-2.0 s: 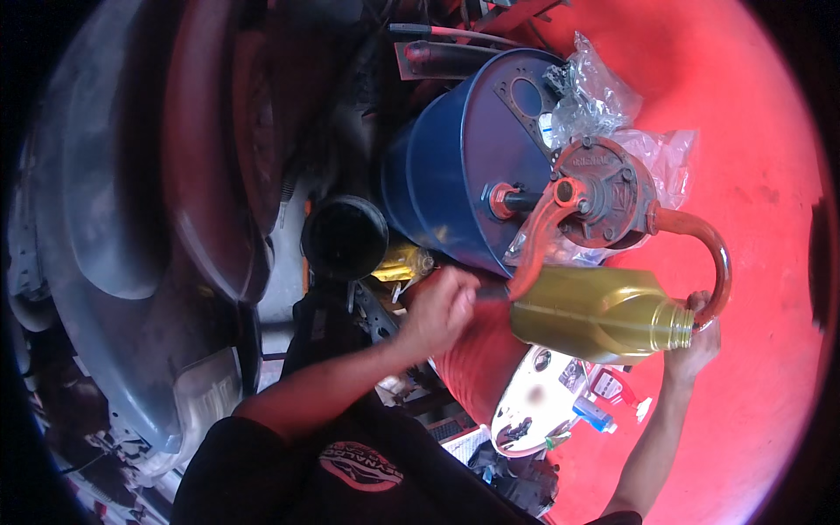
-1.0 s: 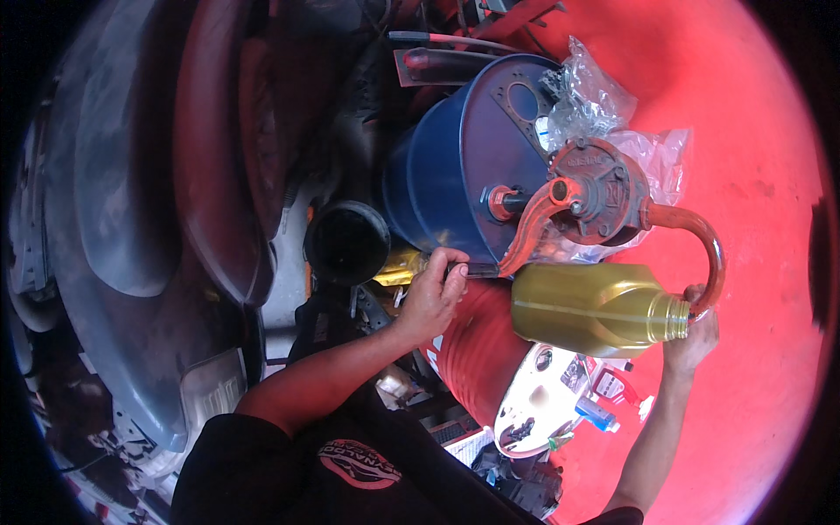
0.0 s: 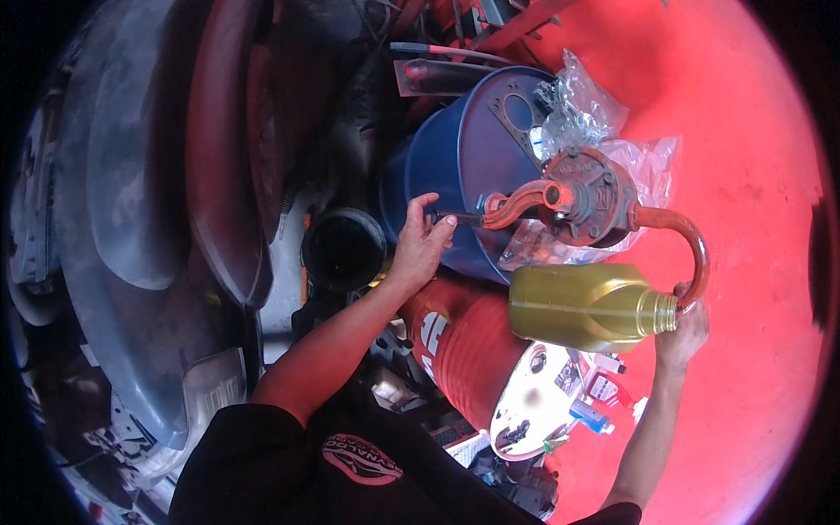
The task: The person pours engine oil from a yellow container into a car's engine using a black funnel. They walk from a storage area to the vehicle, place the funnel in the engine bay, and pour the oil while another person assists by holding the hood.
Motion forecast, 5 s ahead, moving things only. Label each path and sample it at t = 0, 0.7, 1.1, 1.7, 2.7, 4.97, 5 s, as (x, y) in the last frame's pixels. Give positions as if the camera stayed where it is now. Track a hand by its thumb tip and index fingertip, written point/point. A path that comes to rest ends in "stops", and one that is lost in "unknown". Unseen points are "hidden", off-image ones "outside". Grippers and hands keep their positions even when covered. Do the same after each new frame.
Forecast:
gold plastic oil jug: (588, 306) (579, 305) (571, 306) (555, 302) (557, 292) (562, 281) (561, 281)
left hand: (451, 218)/(438, 200) (447, 285)/(435, 258) (514, 330)/(490, 279) (499, 316)/(478, 271) (459, 297)/(435, 253) (102, 387)/(75, 363) (102, 387)/(74, 363)
right hand: (672, 300)/(679, 289) (662, 303)/(670, 293) (656, 306)/(662, 301) (633, 310)/(637, 307) (631, 288)/(631, 292) (637, 297)/(642, 290) (637, 297)/(642, 290)

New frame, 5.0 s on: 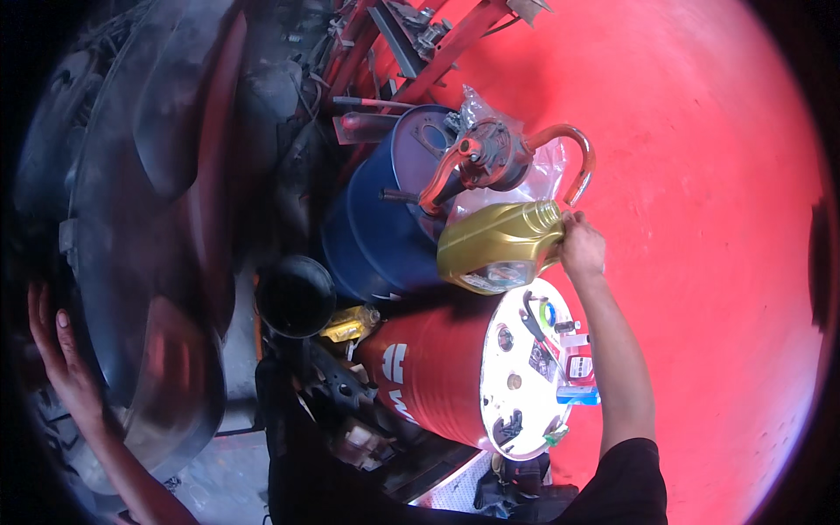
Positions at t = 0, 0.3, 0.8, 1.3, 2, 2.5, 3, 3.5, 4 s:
right hand: (568, 233)/(569, 226) (563, 232)/(563, 222) (559, 233)/(558, 224) (556, 234)/(556, 222) (556, 231)/(556, 220) stops

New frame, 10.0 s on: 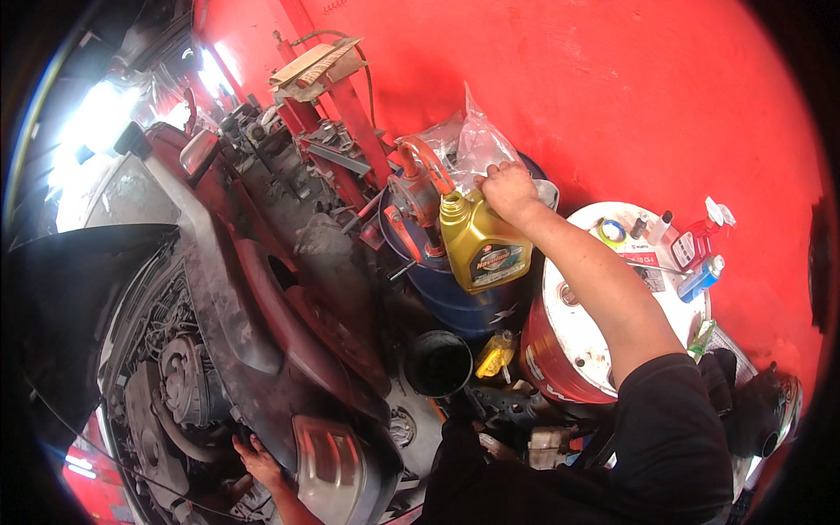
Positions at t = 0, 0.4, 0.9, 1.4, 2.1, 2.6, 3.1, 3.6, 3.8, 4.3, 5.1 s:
gold plastic oil jug: (484, 241) (484, 241) (485, 242) (484, 242) (482, 242) (497, 244) (498, 296) (495, 270) (488, 269) stops
right hand: (492, 190)/(488, 184) (492, 191)/(488, 185) (492, 191)/(487, 184) (492, 191)/(487, 185) (492, 192)/(490, 189) (504, 185)/(503, 184) (533, 251)/(530, 242) (523, 226)/(517, 215) (517, 222)/(512, 213) (517, 218)/(514, 209) (520, 213)/(516, 204)

